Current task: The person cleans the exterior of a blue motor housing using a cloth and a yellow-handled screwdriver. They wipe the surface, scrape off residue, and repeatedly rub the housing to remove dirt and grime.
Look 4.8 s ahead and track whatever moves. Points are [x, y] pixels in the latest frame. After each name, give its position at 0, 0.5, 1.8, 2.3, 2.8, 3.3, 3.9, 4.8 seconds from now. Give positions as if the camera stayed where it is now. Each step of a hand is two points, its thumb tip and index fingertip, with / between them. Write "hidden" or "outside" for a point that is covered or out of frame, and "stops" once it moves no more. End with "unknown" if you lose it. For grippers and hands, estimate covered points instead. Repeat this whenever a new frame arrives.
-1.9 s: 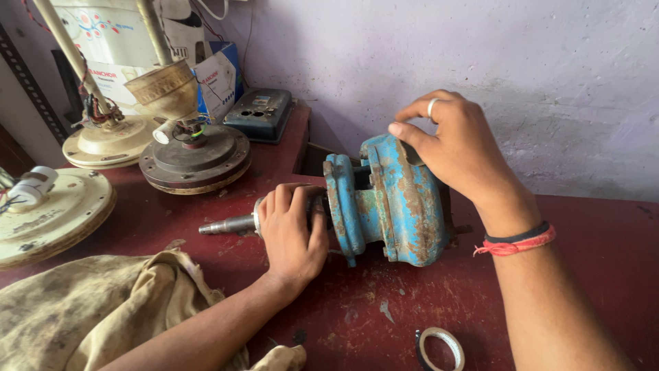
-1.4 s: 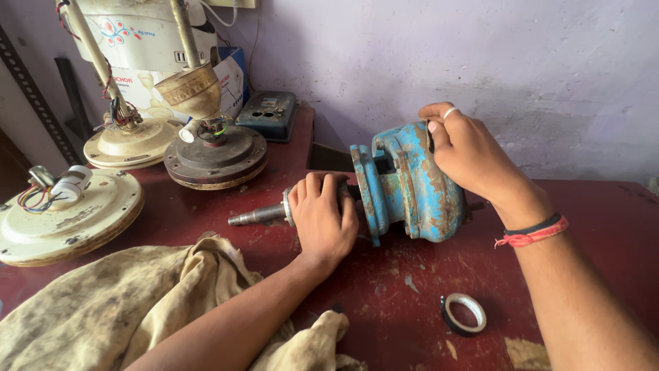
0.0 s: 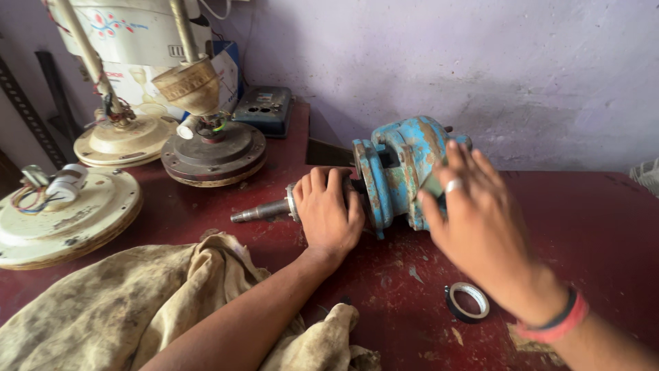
green sandpaper piece: [433, 183] [449, 206] hidden hidden hidden hidden hidden hidden
right hand: [422, 189]/[442, 165] [433, 215]/[448, 196] [387, 128]/[410, 83] [389, 106]/[428, 68] [392, 80]/[428, 86] [387, 98]/[420, 79] [387, 116]/[429, 84] [396, 78]/[450, 59]

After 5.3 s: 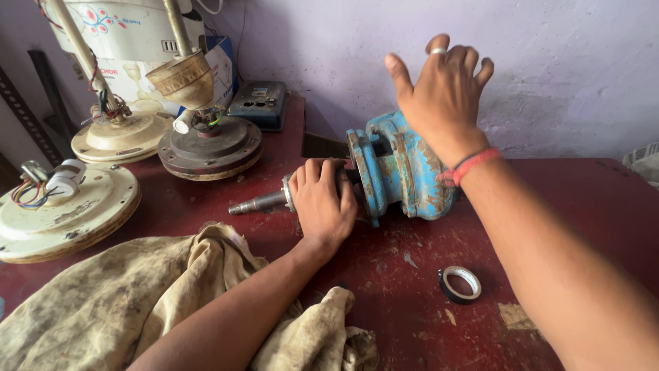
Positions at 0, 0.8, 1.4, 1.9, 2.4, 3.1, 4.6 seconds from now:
blue motor housing with rotor shaft: [393, 172] [394, 173] [394, 169] [402, 163] [404, 154] [410, 158] [420, 175]
green sandpaper piece: hidden hidden [430, 121] [447, 180] [434, 175] hidden [451, 117]
left hand: [344, 176]/[341, 165] [344, 176]/[341, 164] [342, 175]/[339, 165] [349, 174]/[345, 155] [424, 234]/[418, 172] [444, 241]/[442, 174] [466, 149]/[430, 117]
right hand: [391, 63]/[437, 52] [394, 63]/[425, 59] [424, 158]/[426, 146] [424, 198]/[449, 172] [444, 188]/[447, 172] [458, 194]/[456, 162] [480, 182]/[478, 176]

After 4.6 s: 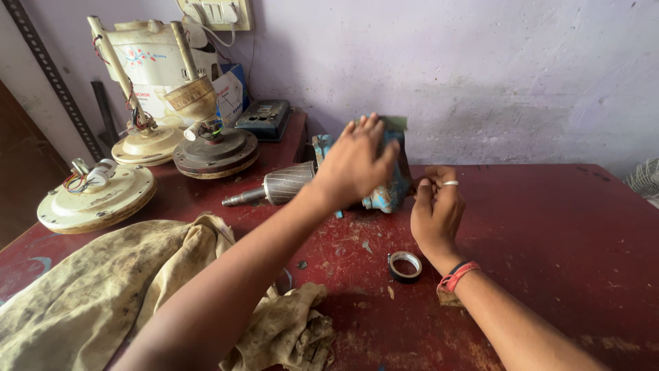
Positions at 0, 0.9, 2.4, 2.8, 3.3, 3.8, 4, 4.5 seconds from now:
blue motor housing with rotor shaft: [373, 173] [365, 172] [363, 169] [358, 163] [359, 161] [363, 162] [362, 162] [362, 156]
green sandpaper piece: [391, 124] [394, 131] [394, 134] [398, 161] [388, 164] [393, 169] stops
left hand: [400, 149]/[379, 125] [422, 154]/[380, 113] [418, 185]/[386, 126] [413, 200]/[400, 153] [408, 195]/[384, 164] [382, 180]/[388, 156] [385, 198]/[397, 169] [391, 179]/[383, 162]
right hand: [427, 181]/[427, 176] [415, 179]/[419, 177] [416, 186]/[415, 184] [416, 181]/[417, 183] [396, 192]/[401, 169] [392, 185]/[403, 175] stops

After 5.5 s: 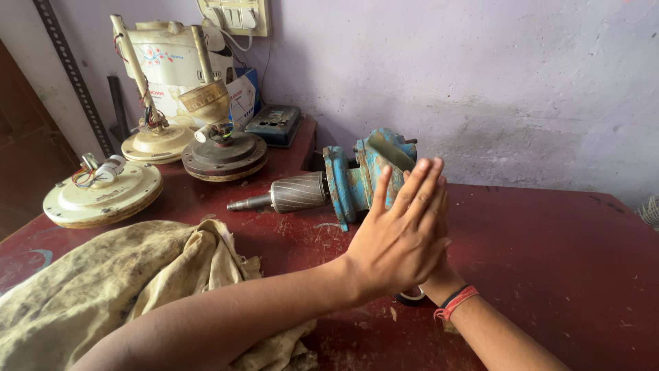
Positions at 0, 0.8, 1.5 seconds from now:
blue motor housing with rotor shaft: [369, 175] [371, 191] [371, 194]
left hand: [449, 235]/[434, 170] [413, 156]/[401, 157] [398, 154]/[388, 148]
right hand: [377, 227]/[401, 179] [394, 211]/[407, 186] [404, 210]/[411, 194]

